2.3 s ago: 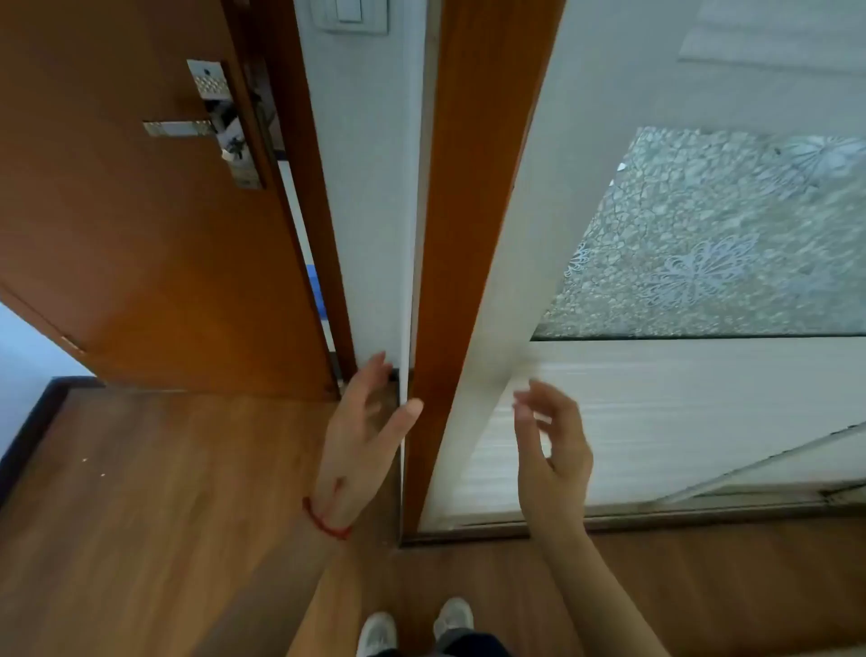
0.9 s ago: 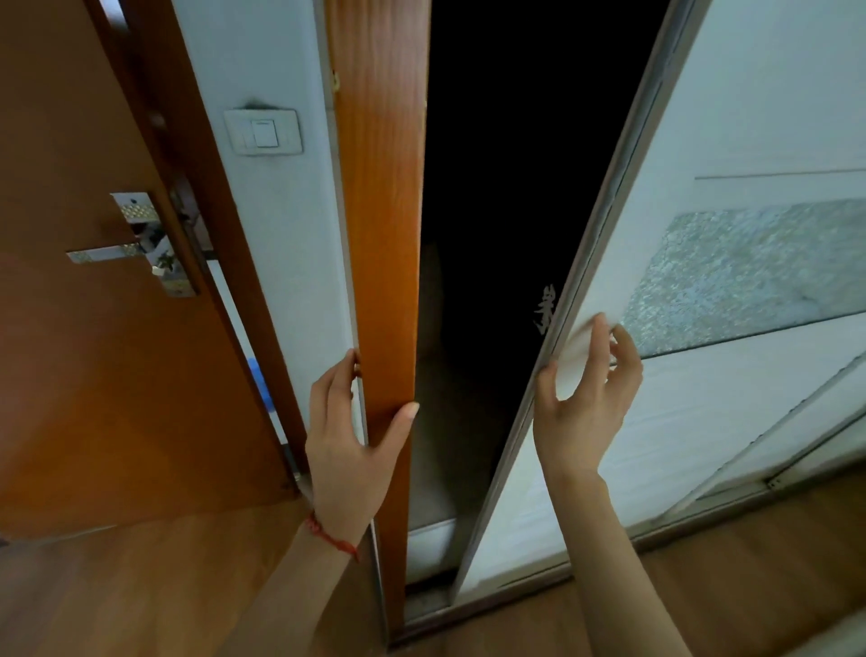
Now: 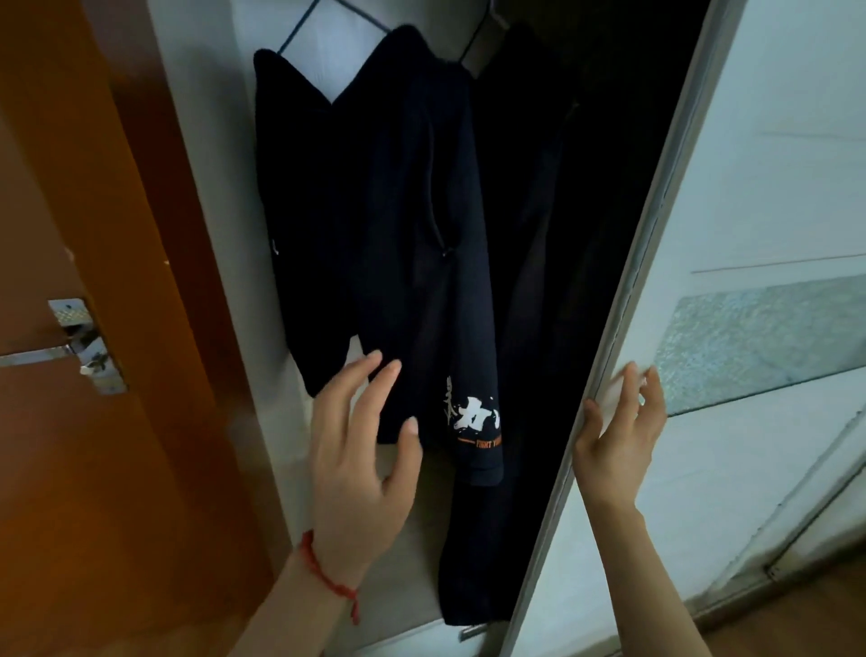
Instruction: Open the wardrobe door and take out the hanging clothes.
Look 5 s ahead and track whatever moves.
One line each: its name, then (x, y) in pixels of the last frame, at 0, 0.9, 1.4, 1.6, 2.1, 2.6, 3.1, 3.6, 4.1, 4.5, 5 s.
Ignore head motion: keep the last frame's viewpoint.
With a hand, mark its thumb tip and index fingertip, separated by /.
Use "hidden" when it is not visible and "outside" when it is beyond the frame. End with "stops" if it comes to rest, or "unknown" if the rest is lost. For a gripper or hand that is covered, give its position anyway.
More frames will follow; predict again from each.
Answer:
white sliding wardrobe door: (765, 345) outside outside outside outside stops
gray-mauve T-shirt on blue hanger: hidden (607, 290) (614, 285) (616, 290) (608, 290) (598, 292) (586, 279) (590, 280) (585, 341) (581, 416) outside
black T-shirt on blue hanger: hidden (680, 249) (680, 249) (680, 249) (680, 249) (663, 250) (674, 243) (689, 249) (719, 345) (756, 442) outside
left hand: (405, 407)/(394, 358) (651, 124)/(642, 105) (665, 77)/(639, 88) (669, 87)/(637, 98) (662, 79)/(635, 91) (647, 80)/(631, 74) (661, 35)/(643, 50) (663, 65)/(665, 99) (650, 179)/(655, 201) (660, 270)/(647, 294) outside
right hand: (592, 397)/(626, 360) (693, 381)/(736, 342) (754, 377)/(797, 336) (768, 365)/(809, 333) (769, 214)/(782, 179) (726, 95)/(720, 106) (757, 62)/(747, 73) (782, 86)/(775, 103) (802, 216)/(807, 238) outside/(845, 325) unknown

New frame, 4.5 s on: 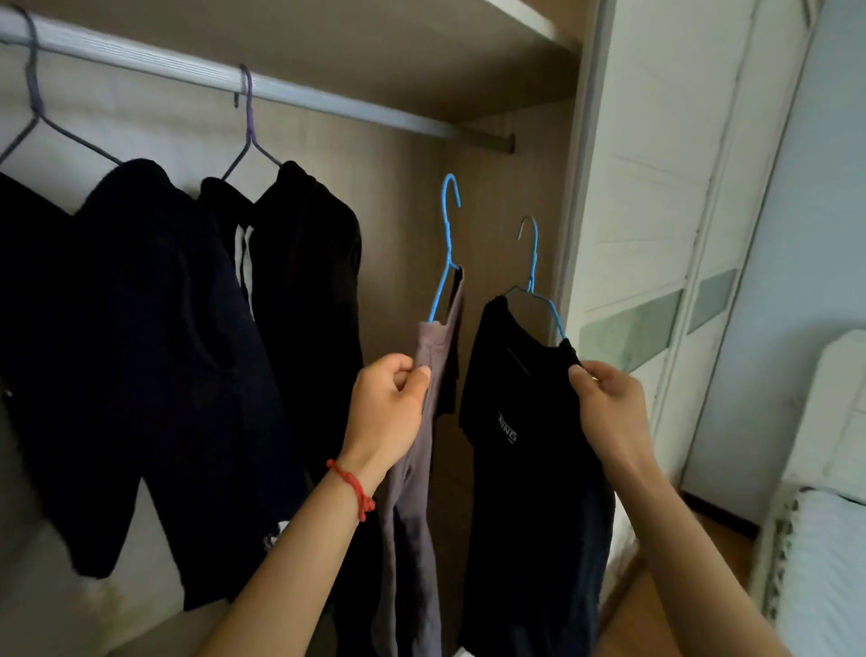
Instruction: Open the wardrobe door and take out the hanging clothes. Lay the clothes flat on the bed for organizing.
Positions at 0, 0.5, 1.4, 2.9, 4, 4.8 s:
gray-mauve T-shirt on blue hanger: (410, 501) outside hidden hidden hidden hidden
black T-shirt on blue hanger: (534, 488) outside hidden hidden hidden hidden
navy shorts with white print on hanger: (142, 379) (142, 379) (142, 379) (142, 379) (181, 356) (173, 320)
black drawstring pants on hanger: (304, 379) (304, 379) (304, 379) (304, 379) (313, 326) (296, 298)
left hand: (422, 363)/(420, 384) outside unknown
right hand: (573, 366)/(555, 383) outside unknown

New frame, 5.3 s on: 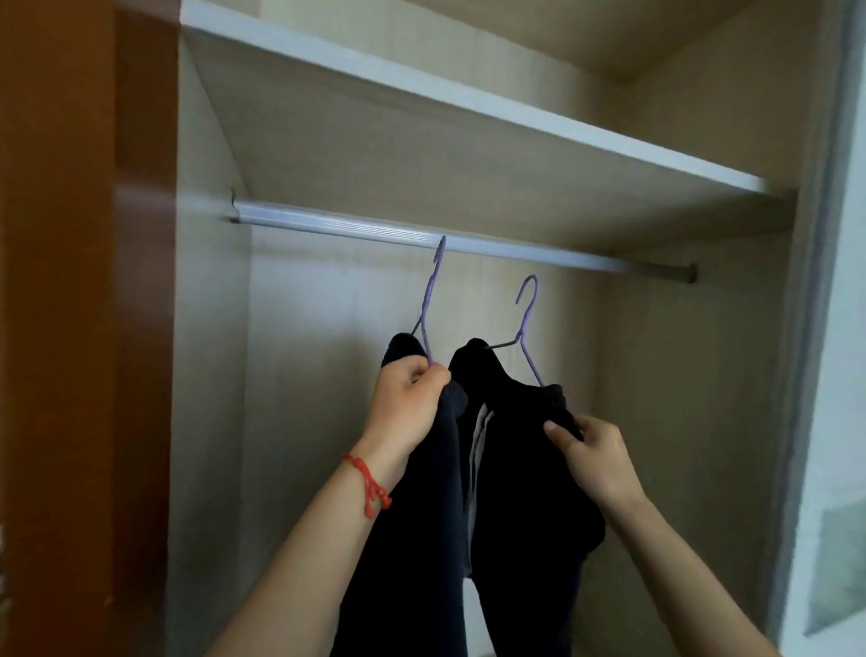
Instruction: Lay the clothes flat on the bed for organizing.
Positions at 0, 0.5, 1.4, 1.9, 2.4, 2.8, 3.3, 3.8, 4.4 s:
navy shorts with white print on hanger: (413, 528) outside hidden hidden hidden hidden hidden hidden hidden
black drawstring pants on hanger: (525, 515) outside hidden hidden hidden hidden hidden hidden hidden
left hand: (443, 366)/(444, 381) (420, 597)/outside unknown
right hand: (544, 421)/(542, 434) outside unknown

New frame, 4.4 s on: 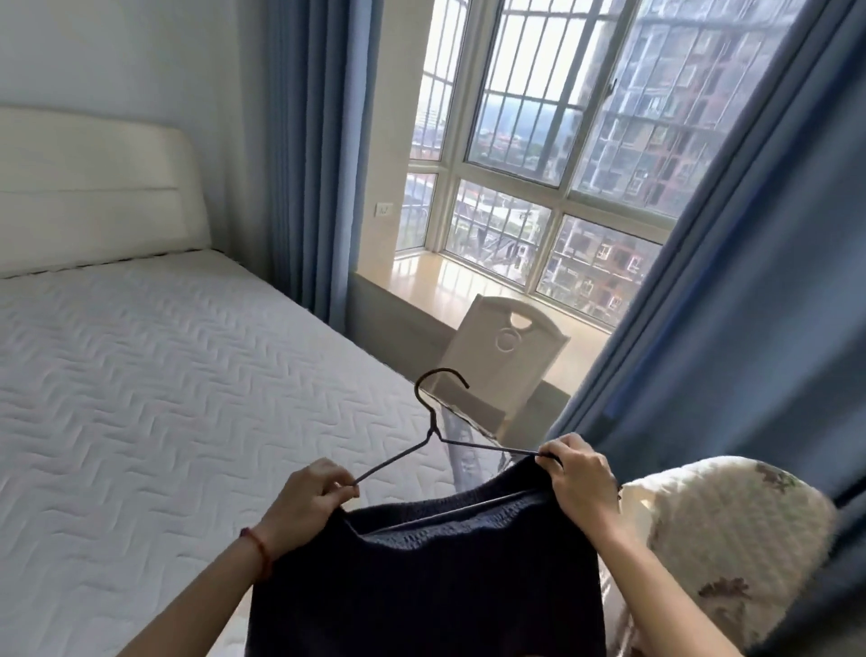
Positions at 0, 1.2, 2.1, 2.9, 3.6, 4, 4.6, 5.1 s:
navy shorts with white print on hanger: (433, 589) (419, 401) (406, 443) (415, 459) (417, 440) (350, 493) stops
left hand: (356, 490)/(359, 496) (368, 369)/(369, 372) (353, 531)/(332, 526) (386, 569)/(381, 570) (389, 540)/(387, 544) outside outside unknown
right hand: (538, 454)/(537, 451) (434, 342)/(433, 345) (434, 478)/(432, 476) (459, 497)/(457, 496) (453, 481)/(451, 488) (407, 526)/(406, 531) outside outside

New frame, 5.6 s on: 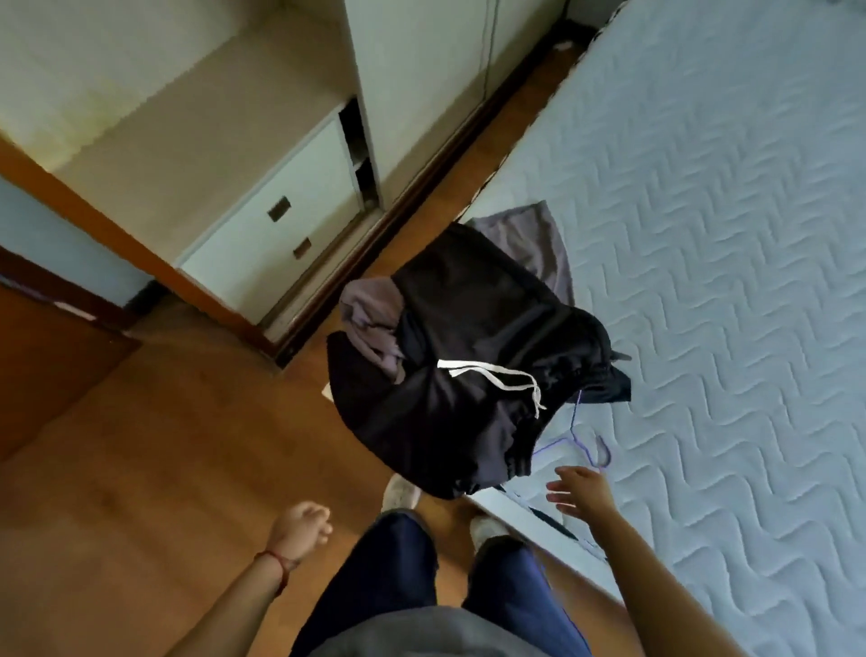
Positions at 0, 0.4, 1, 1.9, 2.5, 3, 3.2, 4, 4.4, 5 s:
black drawstring pants on hanger: (467, 359) (467, 359) (454, 367) (460, 392) (552, 461) outside hidden outside outside outside
left hand: (327, 509)/(333, 518) (400, 378)/(401, 384) (596, 358)/(614, 356) (579, 345)/(591, 340) (822, 361)/(858, 353) unknown
right hand: (559, 471)/(553, 473) (545, 487)/(537, 488) (516, 470)/(515, 469) (590, 466)/(584, 479) outside unknown

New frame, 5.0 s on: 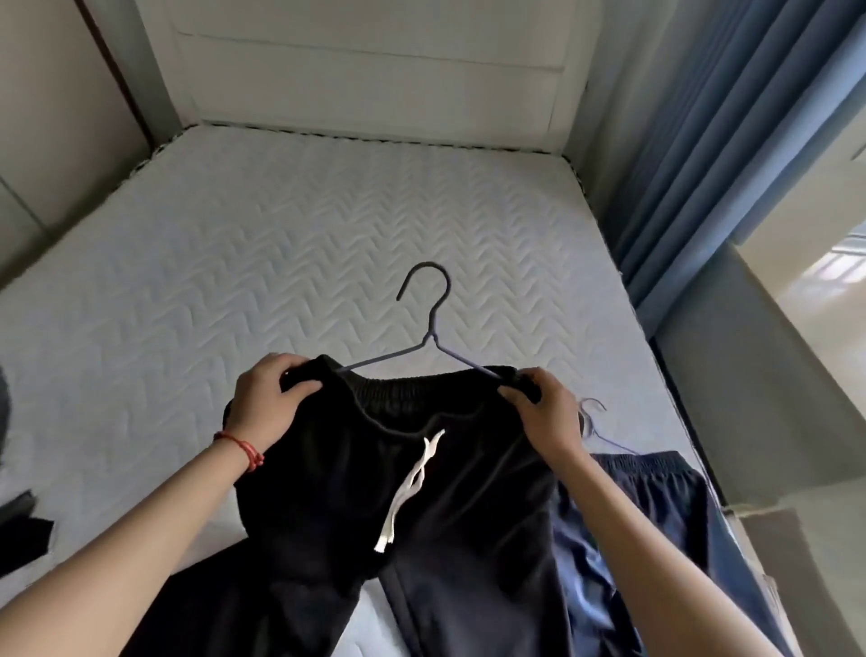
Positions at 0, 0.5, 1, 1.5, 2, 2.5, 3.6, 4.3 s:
black drawstring pants on hanger: (392, 542) (395, 527) (393, 538) (382, 542) (386, 547) (381, 562) (384, 603) (397, 578)
left hand: (318, 381)/(311, 363) (341, 404)/(328, 383) (219, 636)/(218, 616) (196, 575)/(191, 562) outside outside outside outside
right hand: (499, 387)/(510, 379) (467, 412)/(481, 390) (346, 634)/(346, 628) outside outside outside outside outside

